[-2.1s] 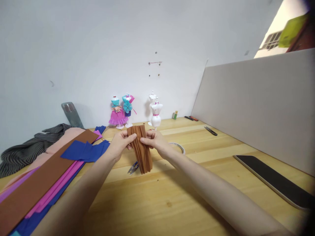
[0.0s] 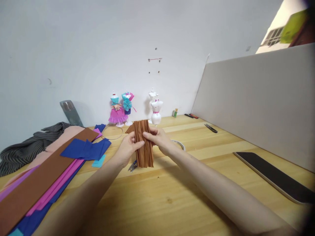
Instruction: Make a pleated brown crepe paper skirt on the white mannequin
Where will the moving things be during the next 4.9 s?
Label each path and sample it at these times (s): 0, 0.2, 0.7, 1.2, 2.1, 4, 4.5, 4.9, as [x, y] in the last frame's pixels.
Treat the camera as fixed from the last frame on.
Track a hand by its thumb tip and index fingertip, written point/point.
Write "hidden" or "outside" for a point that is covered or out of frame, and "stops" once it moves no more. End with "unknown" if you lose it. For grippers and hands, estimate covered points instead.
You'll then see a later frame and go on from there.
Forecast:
pleated brown crepe paper: [143, 144] [143, 144] [140, 146] [119, 132] [111, 127] [124, 132] [137, 145] [137, 144]
white mini mannequin with pink bands: [156, 117] [156, 117] [156, 117] [156, 117] [144, 129] hidden [139, 116] [138, 115]
left hand: [147, 141]/[145, 132] [146, 138]/[145, 133] [147, 142]/[145, 133] [122, 124]/[119, 120] [113, 120]/[112, 112] [130, 134]/[131, 125] [143, 144]/[141, 127] unknown
right hand: [143, 134]/[141, 134] [141, 136]/[141, 135] [142, 138]/[141, 135] [154, 128]/[155, 126] [142, 141]/[142, 145] unknown

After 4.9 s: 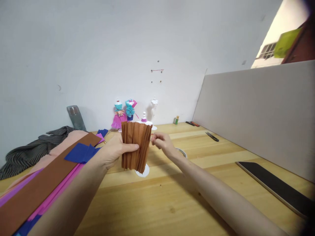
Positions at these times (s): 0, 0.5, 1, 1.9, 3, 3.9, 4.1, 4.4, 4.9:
pleated brown crepe paper: [141, 150] [141, 149] [138, 145] [142, 141] [142, 143] [145, 146] stops
white mini mannequin with pink bands: [144, 121] [144, 121] [144, 121] [144, 141] [144, 143] [146, 146] stops
right hand: [153, 142]/[153, 144] [146, 144]/[147, 145] [148, 144]/[151, 145] [149, 140]/[151, 140] [145, 143]/[148, 142] [145, 144]/[146, 140] [146, 145]/[146, 142] [146, 145]/[149, 144] [146, 147]/[150, 146]

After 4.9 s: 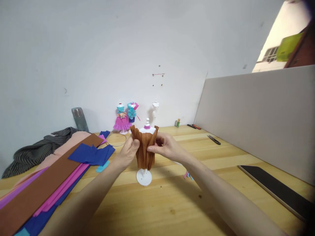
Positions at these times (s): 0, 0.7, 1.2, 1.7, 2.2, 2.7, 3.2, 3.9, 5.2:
pleated brown crepe paper: [145, 148] [144, 150] [144, 151] [142, 152] [143, 148] [146, 145] [148, 145] [151, 146] [147, 142]
left hand: [138, 138]/[146, 134] [136, 139]/[146, 136] [136, 143]/[146, 127] unknown
right hand: [147, 148]/[151, 147] [145, 150]/[149, 149] [146, 153]/[142, 146] [144, 154]/[140, 143] [143, 148]/[142, 140] [145, 143]/[144, 138] [146, 142]/[146, 139] [154, 148]/[147, 137] [158, 142]/[160, 142]

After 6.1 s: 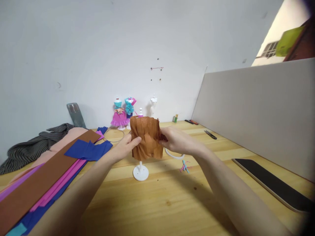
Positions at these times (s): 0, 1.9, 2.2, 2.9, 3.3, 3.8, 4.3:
pleated brown crepe paper: [146, 138] [141, 132] [141, 133] [140, 134] [138, 135] stops
white mini mannequin with pink bands: [141, 140] [134, 136] [136, 136] [141, 142] [140, 143] [141, 140] [142, 143]
left hand: [142, 137]/[144, 137] [135, 131]/[137, 132] [139, 131]/[142, 132] [137, 130]/[140, 128] [134, 130]/[138, 128] [132, 127]/[139, 125] [136, 130]/[140, 128]
right hand: [162, 141]/[159, 141] [154, 152]/[152, 148] [145, 145]/[146, 145] [146, 133]/[148, 140] [143, 142]/[145, 142] [143, 148]/[143, 145] [141, 142]/[145, 145]

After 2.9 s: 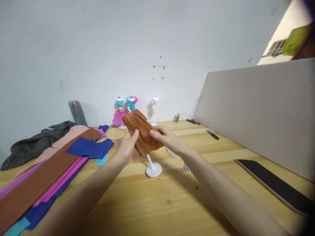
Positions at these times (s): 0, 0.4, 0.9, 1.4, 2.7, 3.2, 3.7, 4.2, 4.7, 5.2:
pleated brown crepe paper: [142, 132] [140, 133] [139, 134] [139, 136] [146, 141] [142, 135] [142, 134] [134, 133] [130, 134] [137, 135]
white mini mannequin with pink bands: [143, 140] [142, 141] [143, 139] [144, 142] [154, 150] [149, 147] [150, 144] [155, 124] stops
left hand: [139, 129]/[142, 127] [136, 129]/[140, 126] [134, 125]/[141, 124] [138, 129]/[142, 127] [140, 133]/[144, 129] [136, 128]/[140, 126] [134, 126]/[139, 123] [131, 123]/[135, 123] [134, 125]/[132, 124] [138, 131]/[137, 124]
right hand: [149, 131]/[150, 138] [145, 141]/[147, 141] [145, 147]/[145, 143] [143, 141]/[147, 144] [150, 127]/[152, 137] [146, 147]/[140, 136] [143, 146]/[138, 134] [153, 133]/[153, 128] [155, 134]/[155, 130] [159, 135]/[158, 123]

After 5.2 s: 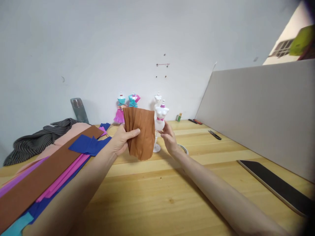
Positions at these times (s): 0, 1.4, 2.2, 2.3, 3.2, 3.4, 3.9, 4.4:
pleated brown crepe paper: [140, 133] [129, 131] [138, 140] [139, 140] [138, 139] [139, 141] [138, 139] [139, 142]
left hand: [141, 130]/[140, 122] [131, 118]/[127, 117] [145, 127]/[142, 125] [146, 128]/[143, 125] [140, 130]/[138, 124] [144, 134]/[143, 128] [141, 131]/[140, 126] [142, 127]/[144, 128]
right hand: [162, 134]/[161, 122] [140, 149]/[141, 152] [141, 151]/[139, 151] unknown

